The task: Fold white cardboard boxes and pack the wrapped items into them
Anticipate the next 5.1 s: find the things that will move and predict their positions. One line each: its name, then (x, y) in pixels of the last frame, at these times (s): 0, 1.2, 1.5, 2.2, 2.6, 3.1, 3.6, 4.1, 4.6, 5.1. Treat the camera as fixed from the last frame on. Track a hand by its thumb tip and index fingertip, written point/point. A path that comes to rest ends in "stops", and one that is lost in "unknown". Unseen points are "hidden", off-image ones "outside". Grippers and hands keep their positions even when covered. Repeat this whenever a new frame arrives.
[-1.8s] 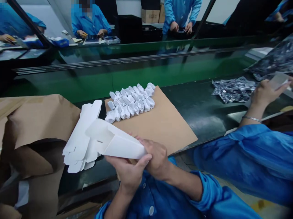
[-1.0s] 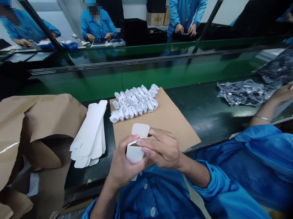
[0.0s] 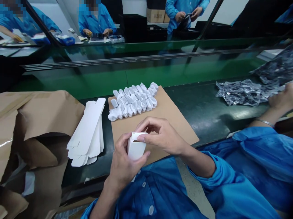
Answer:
white cardboard box: (136, 148) (149, 142) (149, 140) (137, 133) (141, 142) (143, 142) (146, 145) (136, 137) (191, 113) (196, 115)
white cardboard box: (87, 127) (87, 127) (87, 127) (87, 127) (87, 127) (87, 127) (87, 127) (87, 127) (89, 121) (131, 120)
small white wrapped item: (153, 102) (153, 102) (155, 101) (163, 108) (160, 131) (160, 130) (161, 136) hidden hidden hidden
left hand: (146, 149)/(129, 132) (144, 149)/(145, 136) (143, 148)/(145, 136) (135, 144)/(132, 131) (137, 151)/(136, 135) (139, 151)/(137, 137) (141, 153)/(140, 138) (135, 146)/(131, 132) (104, 125)/(85, 113) (131, 138)/(104, 122)
right hand: (136, 139)/(137, 134) (152, 111)/(150, 111) (154, 101)/(155, 99) (161, 115)/(160, 105) (163, 136)/(153, 131) (168, 131)/(154, 129) (174, 139)/(159, 136) (163, 147)/(158, 119) (189, 105)/(188, 106) (133, 128)/(131, 116)

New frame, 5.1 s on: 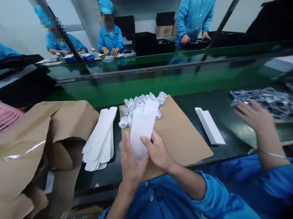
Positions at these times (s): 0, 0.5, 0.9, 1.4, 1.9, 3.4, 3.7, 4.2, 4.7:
white cardboard box: (142, 129) (148, 147) (152, 150) (152, 144) (154, 141) (154, 173) (153, 174) (151, 172) (153, 178)
left hand: (142, 146)/(118, 130) (132, 144)/(132, 138) (137, 149)/(136, 145) (134, 154)/(126, 134) (158, 155)/(136, 135) (156, 161)/(141, 146) (157, 163)/(142, 144) (156, 165)/(143, 143) (155, 167)/(151, 150)
right hand: (144, 138)/(142, 125) (148, 160)/(147, 135) (156, 157)/(151, 139) (158, 155)/(156, 136) (153, 158)/(159, 133) (154, 150)/(151, 145) (153, 153)/(150, 147) (153, 150)/(150, 148) (157, 161)/(152, 156)

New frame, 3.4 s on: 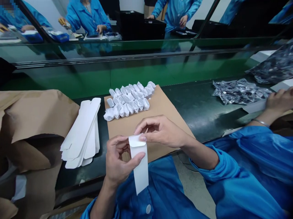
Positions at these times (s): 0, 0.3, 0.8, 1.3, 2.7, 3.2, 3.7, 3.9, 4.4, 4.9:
white cardboard box: (140, 163) (139, 164) (137, 162) (139, 168) (123, 143) (132, 138) (127, 139) (128, 136) (131, 137) (130, 134)
small white wrapped item: (152, 85) (152, 85) (152, 85) (152, 85) (152, 85) (153, 85) (162, 103) (163, 119) (161, 114) (159, 111)
left hand: (142, 151)/(126, 138) (143, 153)/(127, 136) (142, 155)/(127, 135) (141, 156)/(136, 141) (111, 137)/(94, 134) (128, 144)/(126, 134) (124, 143)/(121, 135) (128, 142)/(123, 134) (130, 146)/(124, 134) (127, 143)/(123, 131)
right hand: (138, 141)/(136, 136) (137, 143)/(134, 138) (137, 141)/(134, 139) (141, 151)/(136, 147) (139, 164)/(139, 136) (154, 89)/(149, 85) (160, 103)/(161, 101) (167, 109)/(167, 111) (161, 113)/(157, 113) (157, 118)/(156, 107)

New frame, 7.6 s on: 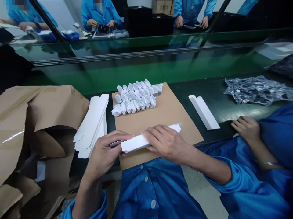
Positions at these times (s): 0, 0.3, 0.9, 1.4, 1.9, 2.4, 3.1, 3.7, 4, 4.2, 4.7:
white cardboard box: (146, 139) (141, 124) (133, 143) (135, 153) (138, 155) (139, 161) (145, 134) (140, 130) (140, 127) (141, 130) (140, 141)
small white wrapped item: hidden hidden hidden hidden hidden hidden hidden (167, 99) (168, 109) (169, 110) (166, 125)
left hand: (125, 141)/(129, 138) (138, 146)/(108, 126) (145, 143)/(116, 118) (142, 145)/(133, 127) (145, 145)/(128, 124) (144, 150)/(135, 132) (143, 140)/(134, 122) (137, 136)/(135, 129) (138, 136)/(133, 126) (139, 139)/(133, 128) (141, 151)/(136, 136)
right hand: (150, 141)/(142, 131) (149, 140)/(149, 125) (139, 136)/(135, 117) (140, 141)/(136, 129) (135, 130)/(139, 124) (143, 140)/(143, 138) (152, 147)/(141, 131) (162, 100)/(162, 97) (167, 111)/(163, 104) (171, 115)/(166, 106) (172, 130)/(165, 132)

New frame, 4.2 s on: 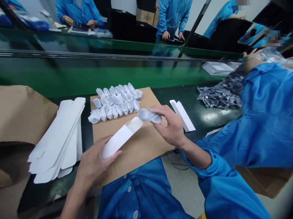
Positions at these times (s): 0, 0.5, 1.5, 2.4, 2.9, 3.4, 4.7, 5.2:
white cardboard box: (120, 139) (119, 152) (123, 151) (169, 118) (179, 117) stops
white cardboard box: (58, 133) (58, 133) (58, 133) (58, 133) (60, 126) (106, 142) (118, 139) (115, 167)
small white wrapped item: (149, 116) (146, 132) (139, 138) hidden hidden hidden hidden hidden
left hand: (119, 149)/(113, 137) (120, 162)/(115, 145) (121, 162)/(118, 145) (104, 136)/(86, 120) (67, 136)/(42, 125) (88, 143)/(90, 132) (130, 148)/(103, 130) (119, 154)/(107, 132)
right hand: (151, 121)/(146, 112) (153, 136)/(146, 139) (150, 147)/(139, 131) (168, 112)/(166, 105) (99, 145)/(100, 127) (120, 151)/(116, 129) (122, 160)/(119, 141) (123, 155)/(117, 143)

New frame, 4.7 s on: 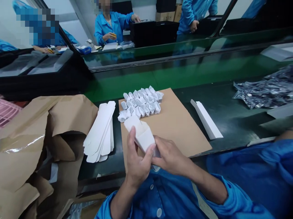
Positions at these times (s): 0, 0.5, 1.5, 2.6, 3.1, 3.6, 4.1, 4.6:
white cardboard box: (142, 136) (143, 158) (145, 157) (138, 157) (146, 149) (134, 140) (134, 137) (140, 138)
small white wrapped item: (157, 108) (157, 108) (157, 108) (157, 108) (157, 108) (161, 108) (166, 116) (165, 111)
left hand: (153, 145)/(131, 127) (144, 149)/(134, 128) (150, 149)/(135, 127) (131, 142)/(122, 140) (139, 152)/(141, 140) (133, 146)/(129, 139) (133, 145)/(129, 137) (137, 145)/(133, 135)
right hand: (146, 155)/(144, 138) (149, 148)/(144, 138) (146, 137)/(148, 134) (144, 167)/(144, 137) (154, 140)/(146, 129) (164, 108)/(163, 102) (167, 112)/(166, 112) (165, 114)/(165, 108)

